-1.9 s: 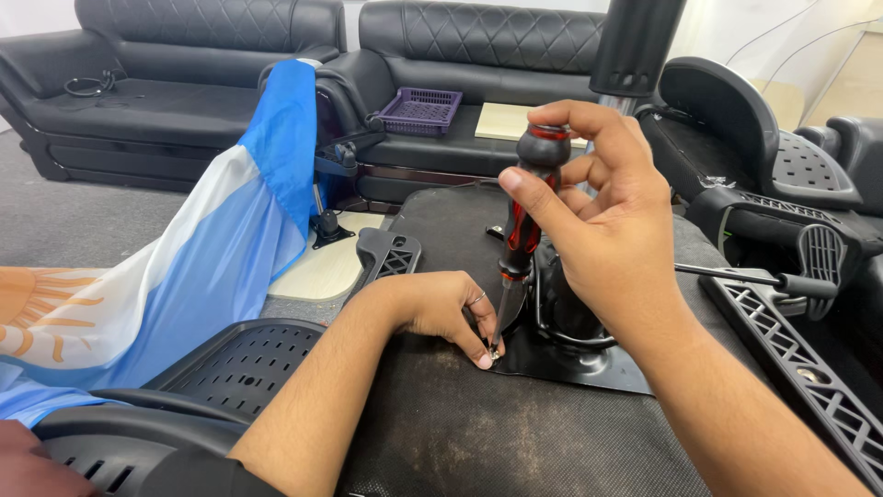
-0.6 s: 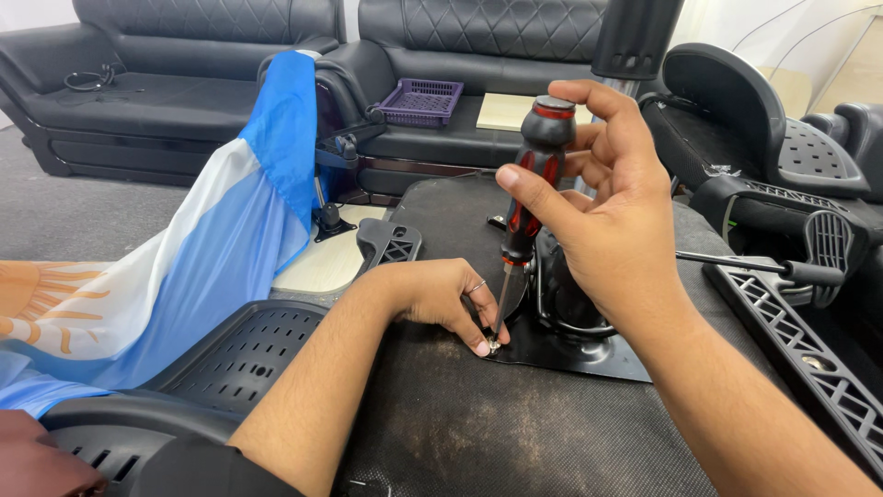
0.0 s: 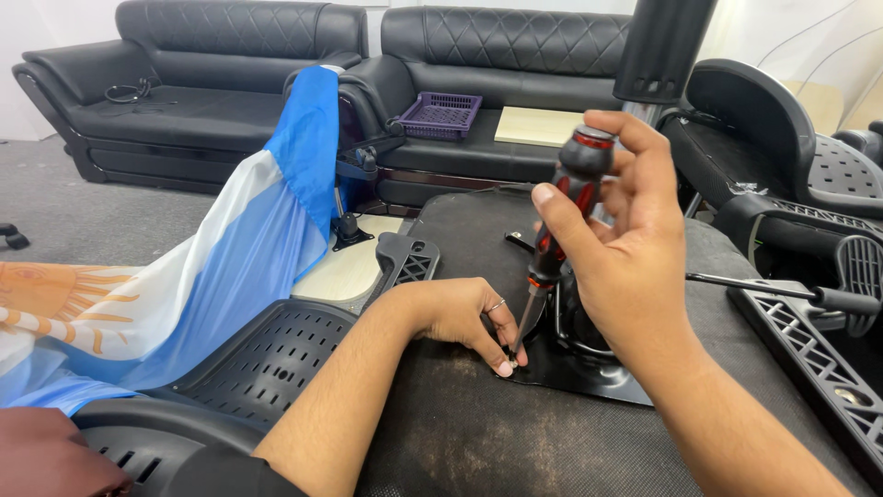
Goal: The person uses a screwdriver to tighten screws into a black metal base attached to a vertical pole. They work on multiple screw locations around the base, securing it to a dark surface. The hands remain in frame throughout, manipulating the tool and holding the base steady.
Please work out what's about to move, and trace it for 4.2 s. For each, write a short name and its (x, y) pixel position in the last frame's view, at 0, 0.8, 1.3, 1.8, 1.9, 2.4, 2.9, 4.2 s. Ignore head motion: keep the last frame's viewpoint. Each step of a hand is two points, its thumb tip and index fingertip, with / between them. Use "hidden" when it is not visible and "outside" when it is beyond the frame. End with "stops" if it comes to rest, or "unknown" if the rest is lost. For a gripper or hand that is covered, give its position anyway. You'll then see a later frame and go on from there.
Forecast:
red and black screwdriver: (552, 246) (550, 247) (546, 241) (541, 239) (542, 239) (547, 238) (551, 241) (603, 231)
right hand: (549, 201)/(592, 127) (548, 195)/(590, 105) (545, 186)/(575, 102) (541, 210)/(592, 116) (540, 203)/(623, 89) (560, 201)/(589, 123) (566, 183)/(585, 104) (652, 163)/(701, 85)

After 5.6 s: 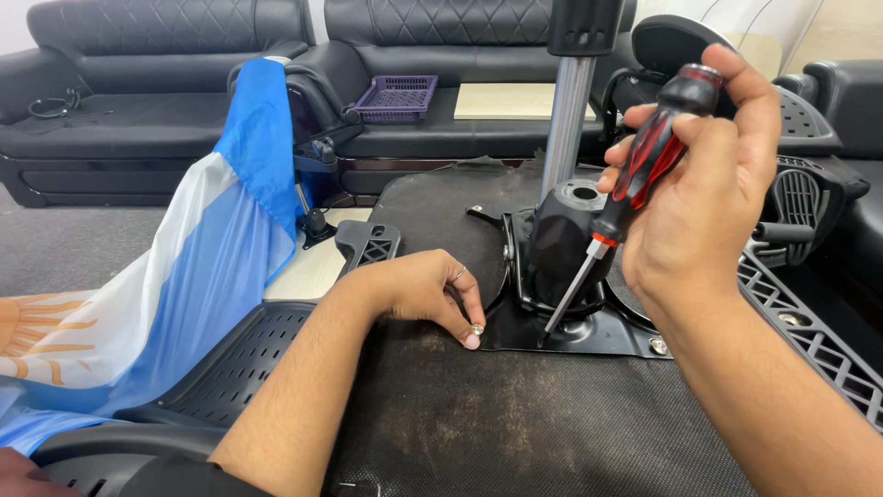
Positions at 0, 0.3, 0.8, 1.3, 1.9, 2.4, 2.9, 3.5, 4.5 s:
red and black screwdriver: (621, 204) (629, 222) (639, 229) (600, 214) (590, 220) (585, 229) (585, 231) (588, 238) (615, 238)
left hand: (464, 346)/(471, 328) (471, 346)/(492, 330) (465, 344)/(482, 327) (470, 346)/(481, 329) (472, 350)/(466, 330) (472, 345)/(465, 326) (484, 349)/(458, 329) (488, 348)/(479, 327) (489, 341)/(462, 328)
right hand: (691, 121)/(712, 52) (662, 115)/(707, 82) (663, 119)/(715, 87) (648, 103)/(694, 89) (616, 113)/(667, 85) (609, 132)/(653, 116) (612, 136)/(656, 120) (621, 136)/(668, 112) (667, 136)/(712, 114)

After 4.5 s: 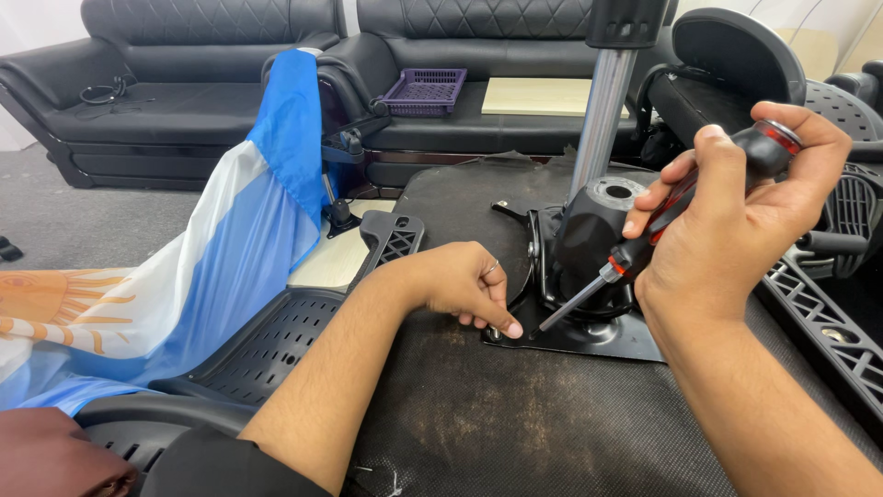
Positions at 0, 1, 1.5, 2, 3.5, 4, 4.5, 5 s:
red and black screwdriver: (651, 237) (651, 240) (732, 230) (786, 248) (816, 258) (864, 252) (835, 250) (834, 248)
silver screw: hidden (502, 333) (483, 313) (464, 293) stops
left hand: (513, 337)/(486, 323) (503, 326)/(511, 314) (465, 296)/(473, 295) (494, 275)/(493, 276) (686, 351)/(685, 305) (696, 353)/(697, 320) (691, 356)/(690, 333) (687, 353)/(682, 336)
right hand: (714, 133)/(765, 111) (710, 143)/(761, 120) (804, 121)/(860, 101) (862, 157)/outside outside outside outside outside

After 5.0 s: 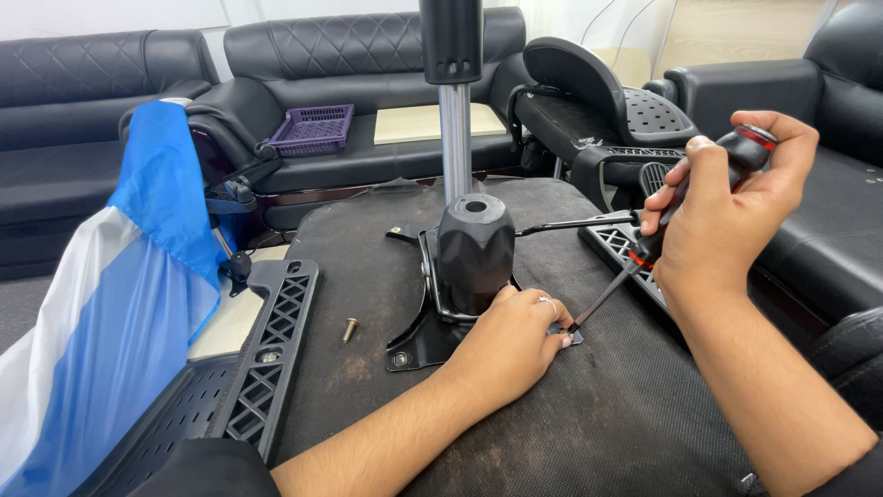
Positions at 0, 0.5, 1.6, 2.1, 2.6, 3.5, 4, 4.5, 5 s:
red and black screwdriver: (658, 236) (613, 231) (621, 228) (662, 250) (676, 263) (652, 240) (623, 245) (678, 214) (656, 233)
left hand: (572, 344)/(568, 329) (567, 345)/(564, 329) (575, 309)/(582, 308) (578, 317)/(587, 320) (562, 329)/(569, 320) (566, 338)/(567, 327) stops
right hand: (700, 144)/(739, 123) (604, 159)/(635, 115) (611, 148)/(630, 129) (695, 138)/(696, 160) (746, 171)/(755, 199) (692, 119)/(701, 157) (639, 181)/(644, 191) (715, 96)/(718, 120) (693, 127)/(695, 154)

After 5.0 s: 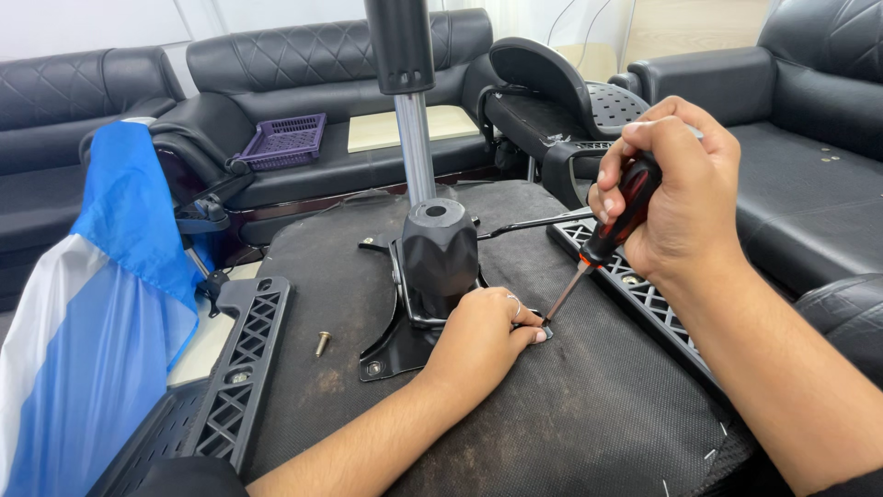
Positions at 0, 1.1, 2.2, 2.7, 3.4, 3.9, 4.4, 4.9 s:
red and black screwdriver: (613, 231) (601, 241) (587, 240) (565, 229) (568, 223) (577, 234) (543, 228) (587, 196)
left hand: (543, 335)/(539, 327) (539, 336)/(535, 322) (538, 324)/(541, 318) (537, 326)/(537, 320) (538, 332)/(537, 327) (541, 335)/(538, 329) (543, 322)/(531, 324) (439, 203)/(427, 237)
right hand: (639, 126)/(642, 152) (640, 138)/(644, 160) (615, 127)/(616, 152) (592, 99)/(578, 135) (602, 117)/(578, 123) (614, 111)/(599, 144) (518, 148)/(530, 109) (597, 94)/(605, 80)

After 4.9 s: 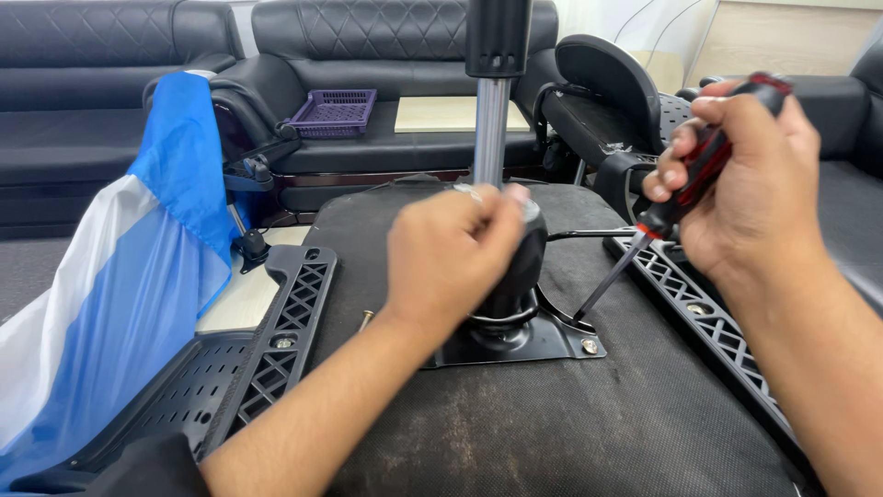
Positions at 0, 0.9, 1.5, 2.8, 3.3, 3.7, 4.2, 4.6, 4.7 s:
red and black screwdriver: (672, 207) (517, 192) (409, 175) (410, 149) (401, 149) (400, 142) (401, 144) stops
left hand: (520, 194)/(498, 227) (385, 267)/(378, 241) (395, 275)/(386, 245) (395, 229)/(403, 211) (393, 235)/(401, 203) (396, 236)/(405, 199) stops
right hand: (705, 100)/(715, 86) (540, 97)/(550, 88) (396, 138)/(399, 120) (405, 135)/(405, 117) (385, 126)/(396, 99) (386, 112)/(395, 87) (386, 113)/(394, 89) (392, 108)/(401, 86) (393, 110)/(400, 89)

